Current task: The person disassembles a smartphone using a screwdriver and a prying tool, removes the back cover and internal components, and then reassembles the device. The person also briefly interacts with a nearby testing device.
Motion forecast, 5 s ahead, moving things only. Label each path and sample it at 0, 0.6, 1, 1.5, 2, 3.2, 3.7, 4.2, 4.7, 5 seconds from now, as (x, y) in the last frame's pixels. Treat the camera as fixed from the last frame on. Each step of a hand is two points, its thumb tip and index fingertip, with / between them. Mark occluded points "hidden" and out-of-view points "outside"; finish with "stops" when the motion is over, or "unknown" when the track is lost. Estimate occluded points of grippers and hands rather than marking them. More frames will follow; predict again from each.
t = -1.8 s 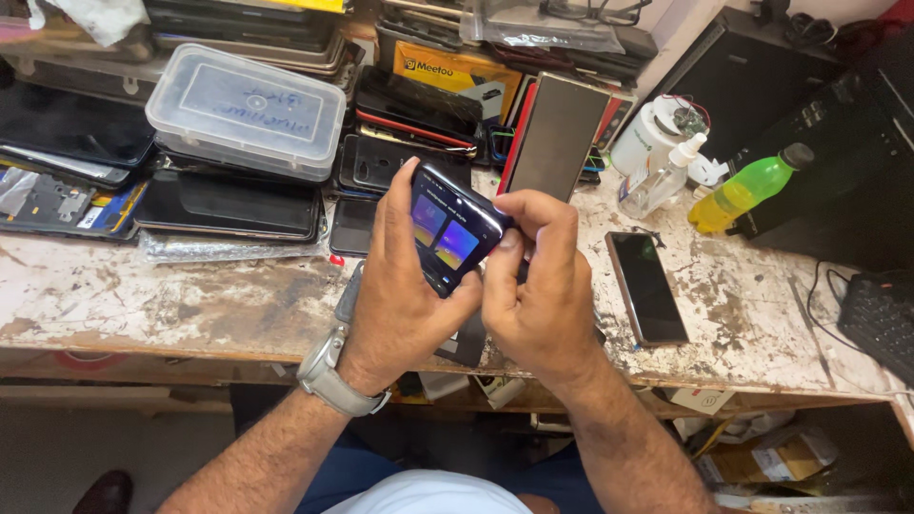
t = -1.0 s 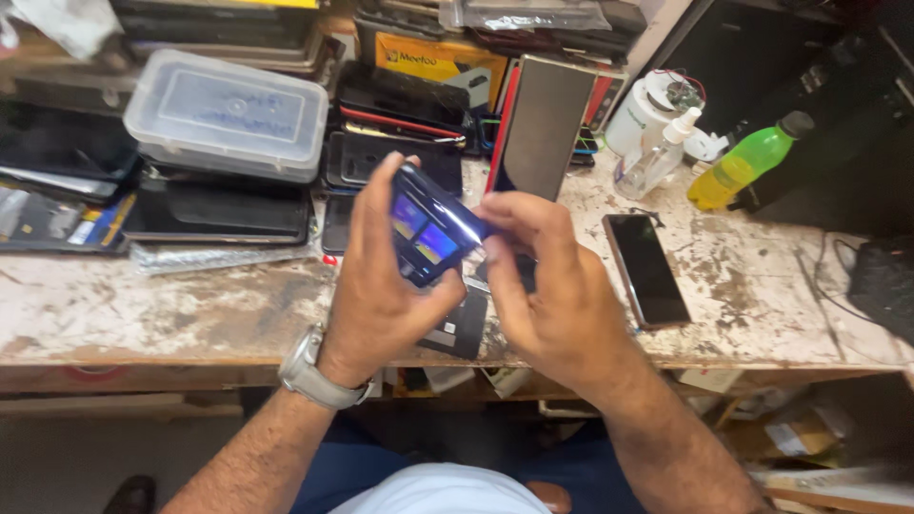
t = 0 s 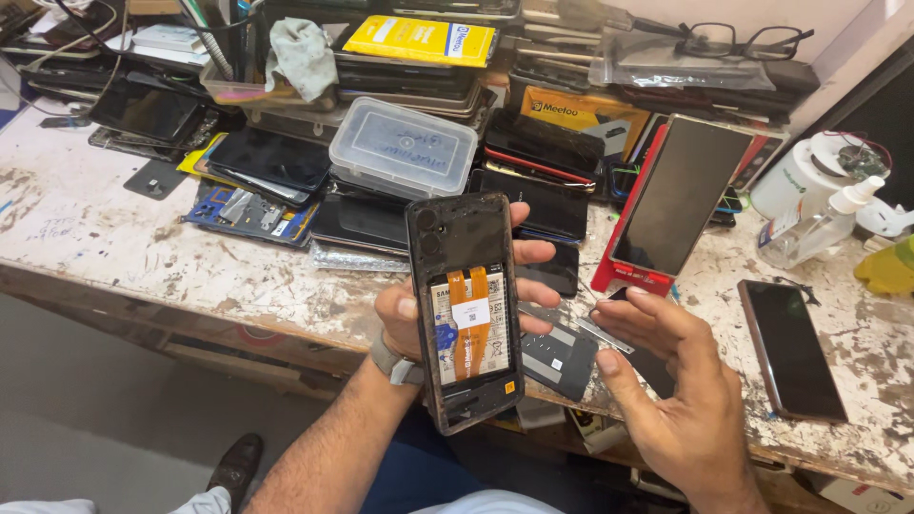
opened black smartphone: (467, 311) (526, 308) (501, 328) (470, 353) (461, 381) (496, 394) (501, 396) (534, 410) (528, 414) (528, 405)
silver precision screwdriver: hidden hidden hidden (715, 356) (715, 356) (613, 335) (586, 330) (641, 352) (598, 347) (590, 334)
left hand: (412, 308)/(521, 205) (515, 353)/(546, 210) (458, 314)/(559, 230) (421, 324)/(528, 255) (426, 353)/(506, 305) (458, 364)/(537, 314) (467, 369)/(538, 312) (509, 377)/(570, 349) (494, 382)/(557, 358) (493, 381)/(554, 356)
right hand: (603, 357)/(636, 295) (630, 344)/(641, 305) (652, 339)/(658, 311) (678, 328)/(680, 306) (725, 335)/(726, 322) (626, 345)/(631, 323) (589, 333)/(592, 314) (629, 362)/(635, 348) (619, 352)/(609, 345) (605, 327)/(594, 318)

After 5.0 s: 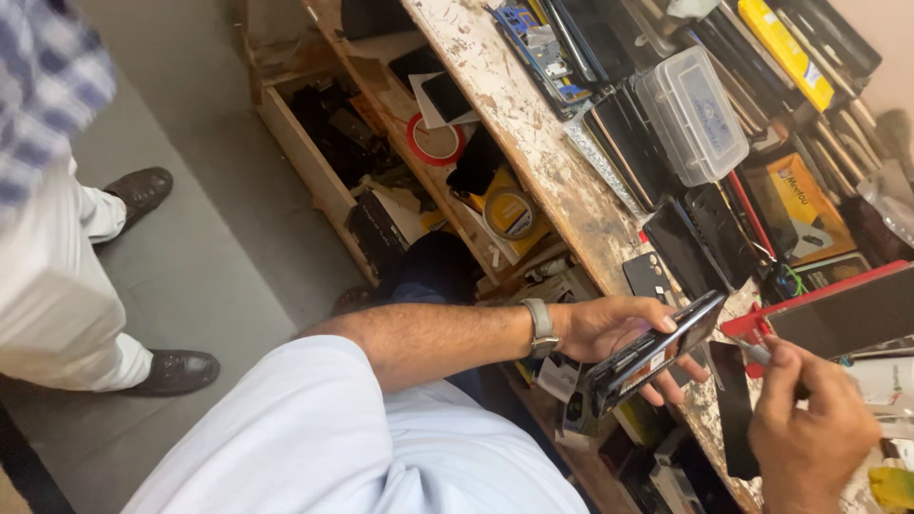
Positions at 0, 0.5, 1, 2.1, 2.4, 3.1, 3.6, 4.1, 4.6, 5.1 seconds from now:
opened black smartphone: (657, 353) (647, 366) (630, 347) (715, 350) (745, 368) (753, 351) (765, 361) (752, 376) (757, 389) (771, 390)
silver precision screwdriver: (757, 353) (746, 358) (776, 363) hidden hidden hidden hidden hidden hidden hidden
red tape roll: (436, 138) (436, 138) (436, 138) (436, 138) (436, 138) (436, 138) (436, 138) (450, 85) (465, 32) hidden
left hand: (668, 318)/(701, 341) (658, 329)/(693, 364) (623, 319)/(675, 295) (724, 366)/(729, 257) (545, 172)/(544, 163) unknown
right hand: (783, 359)/(777, 347) (771, 360)/(771, 352) (773, 376)/(796, 382) (666, 406)/(706, 373) (712, 431)/(737, 380) (761, 449)/(744, 415) (771, 460)/(753, 426) (756, 469)/(732, 424) (758, 476)/(719, 440) (771, 470)/(736, 414)

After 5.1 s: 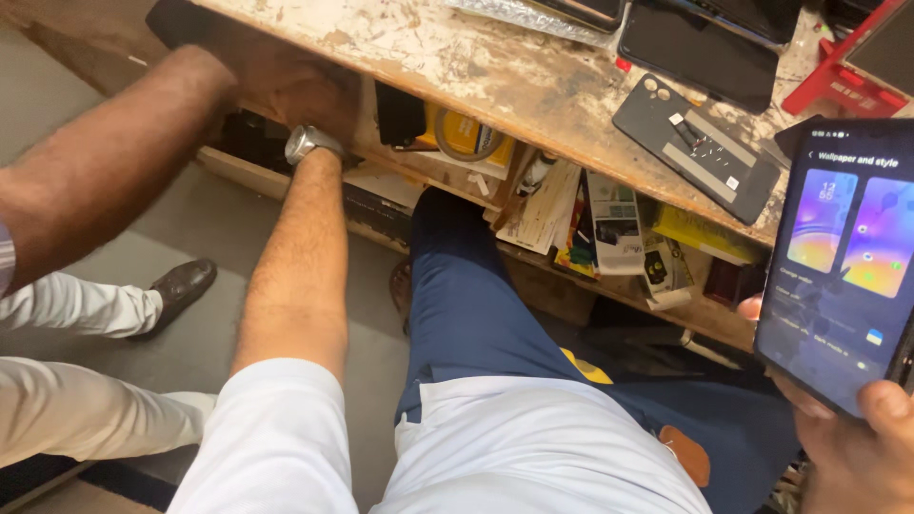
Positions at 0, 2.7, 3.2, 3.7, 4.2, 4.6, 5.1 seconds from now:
opened black smartphone: (840, 264) (859, 133) (735, 129) (725, 184) (726, 202) stops
silver precision screwdriver: hidden hidden (820, 206) outside (904, 130) (880, 127) (885, 111)
left hand: (362, 68)/(322, 54) (641, 73)/outside (679, 52)/(772, 63) (670, 99)/(785, 130) (688, 109)/(771, 114) (694, 114)/(764, 116) (690, 113)/(757, 118)
right hand: (880, 389)/(808, 307) (870, 221)/(828, 169) (764, 226)/(807, 160) outside (878, 153)/outside (857, 144)/(901, 121) (847, 144)/(881, 97)

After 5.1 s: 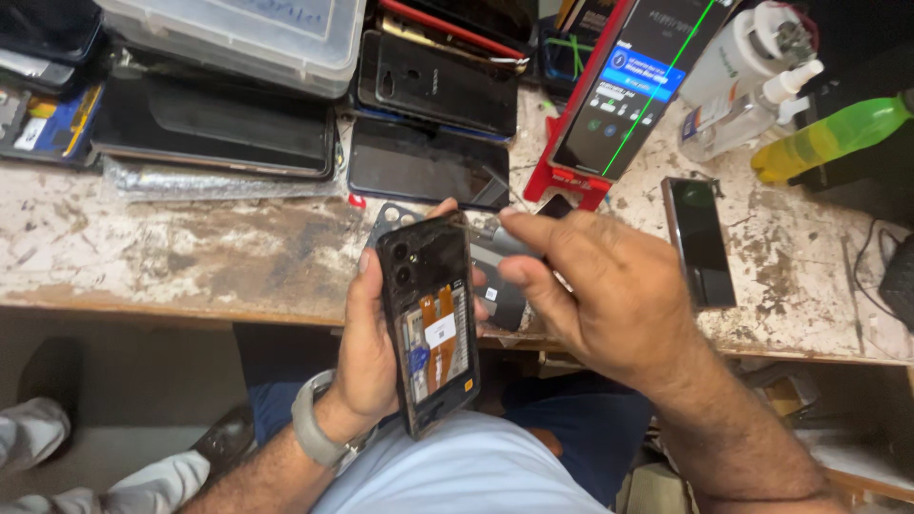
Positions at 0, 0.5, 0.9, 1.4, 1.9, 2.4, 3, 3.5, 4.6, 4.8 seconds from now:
silver precision screwdriver: (511, 236) (500, 244) (507, 244) (513, 240) (530, 247) (527, 245) (513, 233) (529, 237) (529, 231) (520, 243)
left hand: (357, 248)/(446, 211) (362, 247)/(450, 211) (362, 246)/(449, 210) (365, 247)/(449, 212) (382, 260)/(454, 217) (372, 253)/(449, 215) (367, 252)/(453, 214) (366, 252)/(451, 216) (361, 253)/(446, 213) (357, 252)/(444, 215)
right hand: (502, 262)/(504, 220) (510, 268)/(503, 230) (510, 264)/(509, 219) (517, 260)/(520, 219) (527, 248)/(532, 229) (531, 271)/(504, 238) (518, 253)/(520, 224) (520, 268)/(521, 224) (520, 255)/(535, 213) (516, 258)/(519, 229)

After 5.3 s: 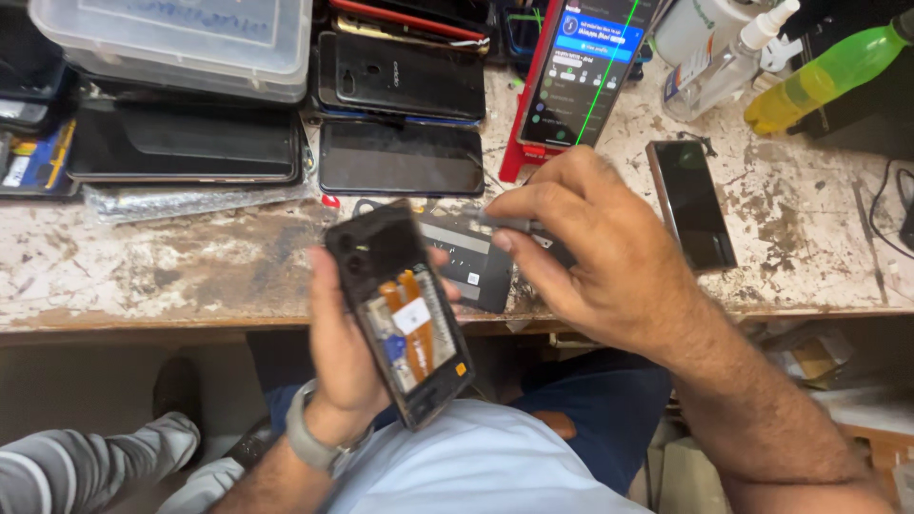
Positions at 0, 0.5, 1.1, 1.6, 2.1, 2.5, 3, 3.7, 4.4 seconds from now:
opened black smartphone: (401, 314) (432, 342) (413, 293) (413, 263) (395, 275) (402, 288) (355, 289) (412, 291) (435, 302)
silver precision screwdriver: (514, 224) (512, 263) (500, 228) (487, 226) stops
black phone midframe: hidden hidden hidden (419, 263) (419, 232) (448, 231) (455, 225) (419, 185) (419, 185)
small black loudspeaker module: hidden hidden hidden hidden (424, 364) (429, 372) (415, 365) (450, 374) (452, 388)
left hand: (308, 253)/(415, 223) (345, 268)/(457, 252) (307, 231)/(428, 199) (298, 200)/(419, 169) (297, 192)/(422, 194) (289, 206)/(405, 198) (220, 248)/(356, 192) (303, 243)/(434, 209) (348, 238)/(454, 219)
right hand: (507, 243)/(503, 211) (520, 280)/(518, 260) (497, 269)/(503, 244) (471, 374)/(458, 332) (474, 340)/(463, 302) (479, 335)/(488, 290) (517, 312)/(498, 281) (476, 259)/(478, 240) (463, 269)/(474, 253)

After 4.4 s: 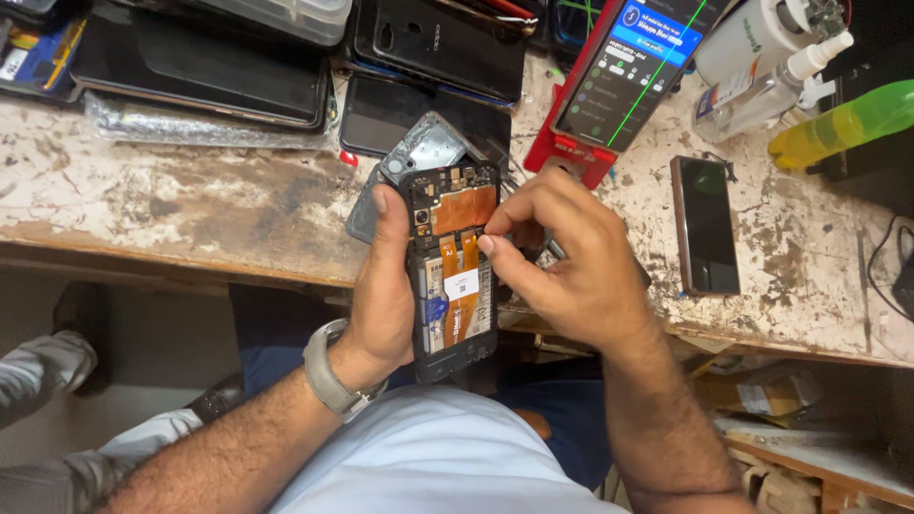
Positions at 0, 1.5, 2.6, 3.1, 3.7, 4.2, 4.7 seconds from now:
opened black smartphone: (451, 271) (458, 269) (398, 188) (379, 171) (387, 186) (387, 211) (425, 208)
small black loudspeaker module: (457, 360) (457, 352) (456, 290) (450, 271) (445, 297) (427, 316) (439, 313)
left hand: (375, 191)/(481, 191) (400, 180)/(482, 195) (259, 132)/(424, 110) (265, 162)/(421, 125) (280, 190)/(437, 163) (305, 184)/(442, 191) (362, 195)/(468, 192)
right hand: (485, 242)/(499, 227) (460, 247)/(478, 231) (490, 268)/(503, 205) (493, 274)/(506, 240) (481, 296)/(486, 261) (466, 316)/(469, 288) (476, 311)/(490, 296)

